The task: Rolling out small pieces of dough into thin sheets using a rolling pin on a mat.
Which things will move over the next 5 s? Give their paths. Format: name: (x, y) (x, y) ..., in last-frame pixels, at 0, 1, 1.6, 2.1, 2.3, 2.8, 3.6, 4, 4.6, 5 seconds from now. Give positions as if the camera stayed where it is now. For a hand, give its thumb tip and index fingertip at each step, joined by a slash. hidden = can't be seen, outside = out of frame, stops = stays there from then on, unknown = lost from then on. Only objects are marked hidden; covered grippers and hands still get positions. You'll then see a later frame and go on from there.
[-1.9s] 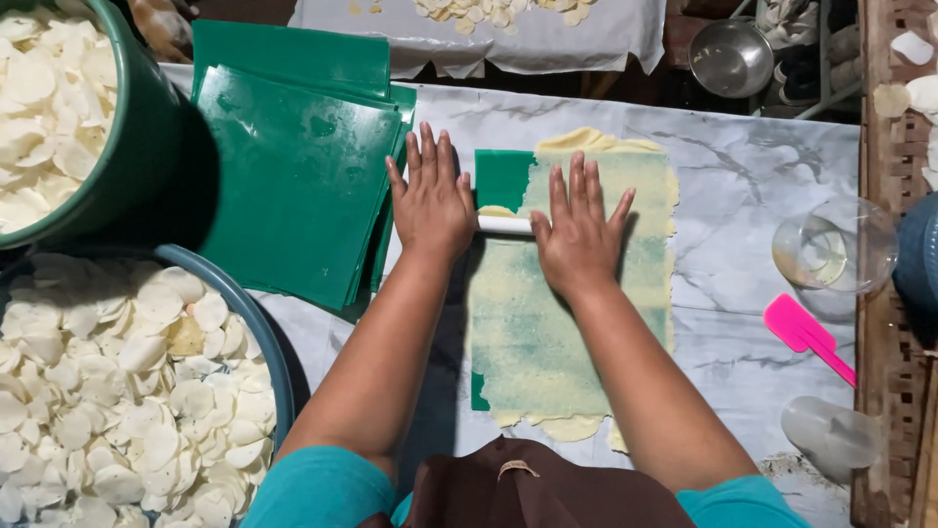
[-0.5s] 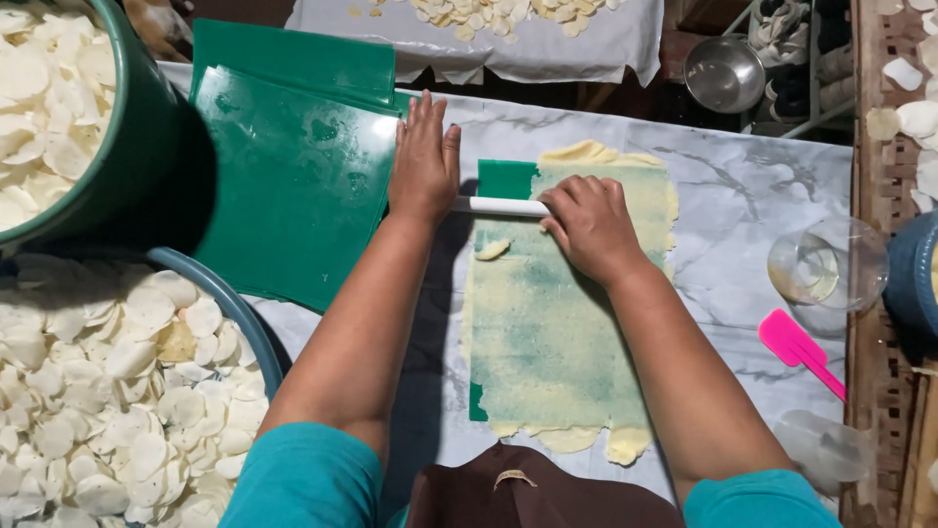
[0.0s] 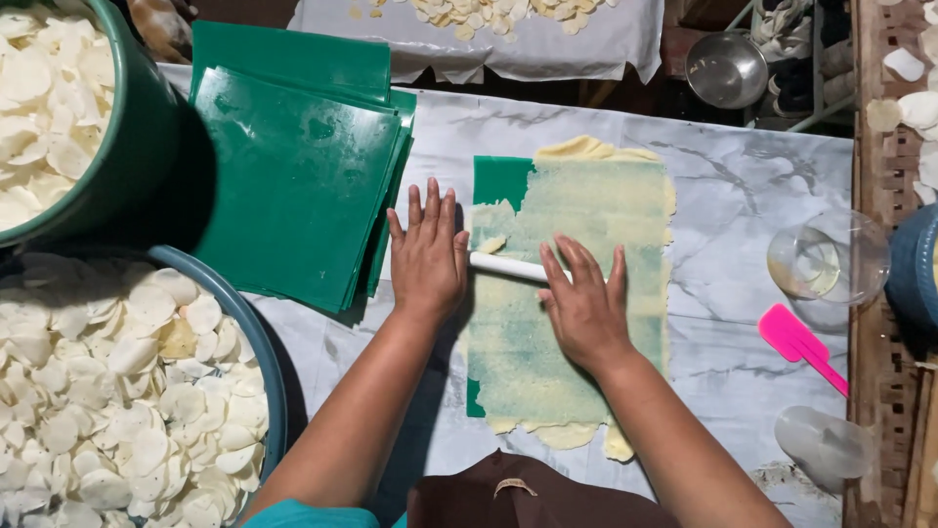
white rolling pin: (516, 268) (508, 258) (520, 311) (518, 366) (515, 362) (467, 312) (467, 314) (495, 372) (508, 369) (503, 353)
small scrap of yellow dough: (617, 444) (617, 444) (617, 444) (617, 444) (613, 436) (650, 462) (467, 364) (472, 346) (472, 346) hidden
left hand: (462, 227)/(449, 184) (468, 239)/(441, 201) (479, 265)/(453, 229) (448, 372)/(458, 347) (443, 371)/(454, 351) (407, 357)/(408, 344) (409, 362)/(407, 347) (446, 373)/(447, 357) (447, 368)/(437, 327) (445, 342)/(437, 303)
right hand: (545, 286)/(546, 240) (532, 266)/(552, 221) (550, 294)/(562, 253) (597, 437)/(612, 413) (597, 423)/(605, 407) (652, 455)/(651, 441) (460, 375)/(482, 359) (518, 374)/(520, 343) (511, 392)/(528, 342) (503, 367)/(526, 321)

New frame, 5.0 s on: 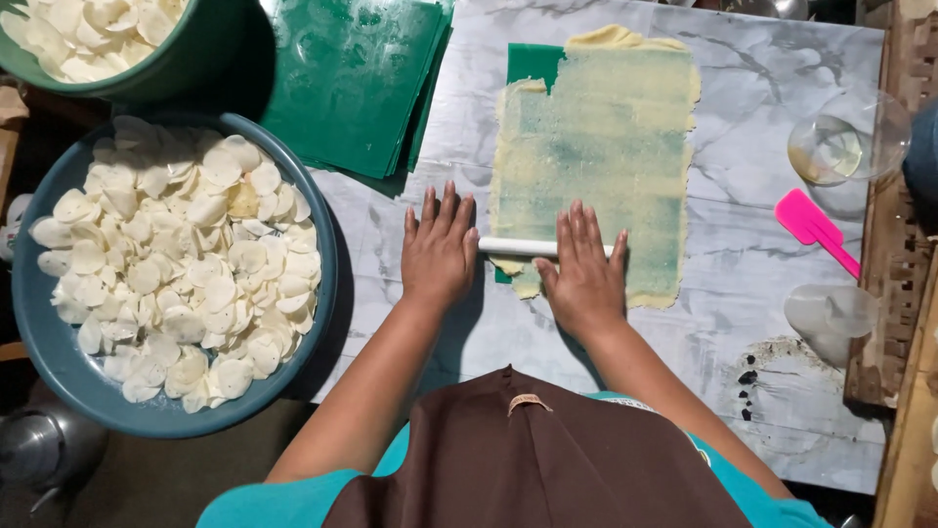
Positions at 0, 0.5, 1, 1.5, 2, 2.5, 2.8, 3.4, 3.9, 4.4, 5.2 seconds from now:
white rolling pin: (533, 248) (518, 283) (532, 290) (534, 231) (548, 204) (555, 200) (556, 199) (550, 196) (537, 196) (506, 190) (550, 114)
thick strip of yellow dough: (608, 35) (608, 35) (608, 35) (608, 35) (600, 37) outside outside (525, 57) (520, 28) stops
left hand: (475, 234)/(468, 198) (464, 269)/(450, 229) (479, 289)/(469, 253) (497, 161)/(465, 122) (500, 111)/(464, 78) (500, 111)/(464, 69) (498, 110)/(463, 66) (500, 114)/(487, 70) (498, 122)/(492, 115) (512, 208)/(514, 180) (607, 43)/outside
right hand: (533, 260)/(559, 217) (542, 302)/(555, 255) (580, 323)/(581, 286) (562, 190)/(591, 149) (604, 68)/(596, 40) (617, 16)/(615, 15) outside (539, 94)/(552, 70) (560, 192)/(566, 169) (596, 215)/(597, 195) (636, 65)/(681, 25)

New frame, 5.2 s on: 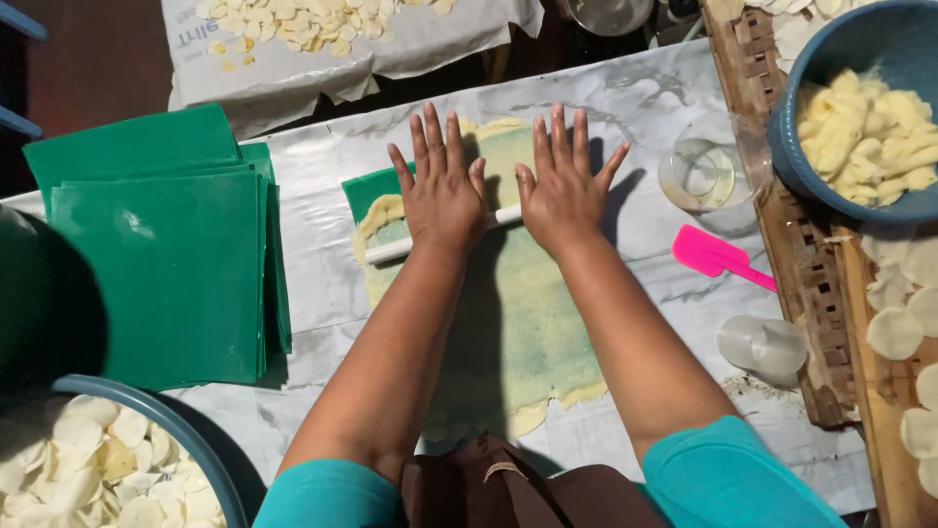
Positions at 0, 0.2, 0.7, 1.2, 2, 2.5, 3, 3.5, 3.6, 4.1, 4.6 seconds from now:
white rolling pin: (457, 232) (461, 249) (466, 245) (458, 236) (470, 234) (416, 213) (396, 197) (399, 203) (399, 189) (395, 193) (448, 256)
thick strip of yellow dough: (381, 211) (381, 211) (381, 211) (381, 211) (381, 211) (390, 208) (384, 189) (385, 191) (381, 191) (365, 195) (375, 223)
left hand: (484, 165)/(455, 122) (503, 202)/(473, 158) (502, 195)/(476, 152) (504, 199)/(474, 161) (511, 227)/(509, 212) (374, 205)/(350, 176) (348, 175)/(316, 141) (349, 184)/(317, 148) (343, 158)/(308, 120) (342, 231)/(328, 207) (405, 287)/(396, 265)
right hand: (517, 172)/(542, 128) (524, 217)/(537, 167) (511, 208)/(534, 160) (503, 177)/(518, 131) (566, 230)/(546, 206) (460, 212)/(447, 174) (421, 156)/(436, 108) (424, 172)/(446, 118) (414, 139)/(432, 86) (402, 194)/(410, 143) (489, 183)/(483, 159)

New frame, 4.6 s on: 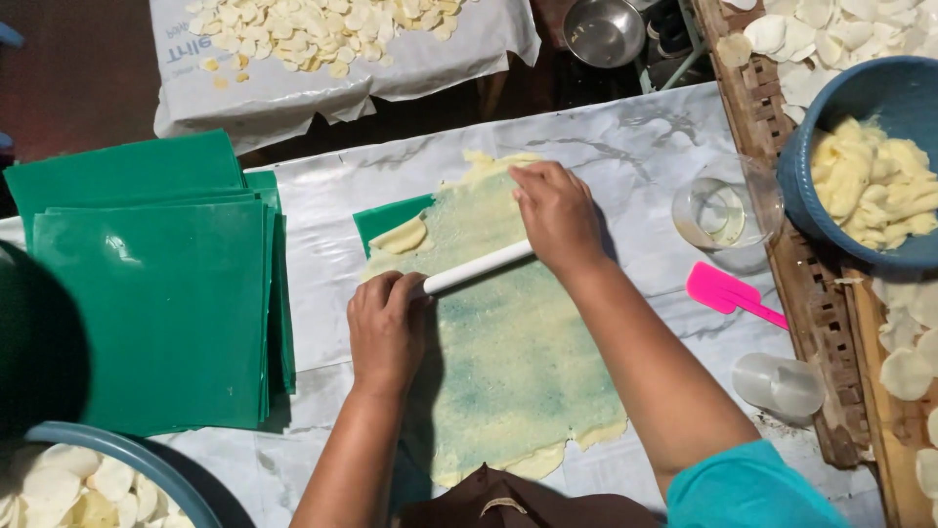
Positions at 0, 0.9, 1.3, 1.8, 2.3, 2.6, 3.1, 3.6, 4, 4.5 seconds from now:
white rolling pin: (472, 270) (418, 209) (425, 216) (424, 210) (471, 269) (450, 226) (453, 202) (421, 186) (443, 207) (521, 313)
thick strip of yellow dough: (400, 236) (410, 207) (414, 193) (426, 197) (431, 200) hidden hidden hidden hidden hidden
left hand: (428, 301)/(421, 278) (363, 180)/(322, 143) (378, 203)/(345, 166) (402, 213)/(377, 198) (416, 287)/(390, 250) (391, 196)/(359, 161) (388, 184)/(359, 153) (386, 206)/(355, 170) (490, 377)/(478, 341) (441, 293)/(425, 262)
right hand: (513, 198)/(507, 175) (432, 152)/(446, 103) (450, 202)/(470, 148) (467, 204)/(474, 179) (477, 285)/(486, 233) (451, 191)/(458, 143) (454, 202)/(466, 143) (483, 193)/(473, 173) (517, 220)/(507, 200) (570, 287)/(558, 257)

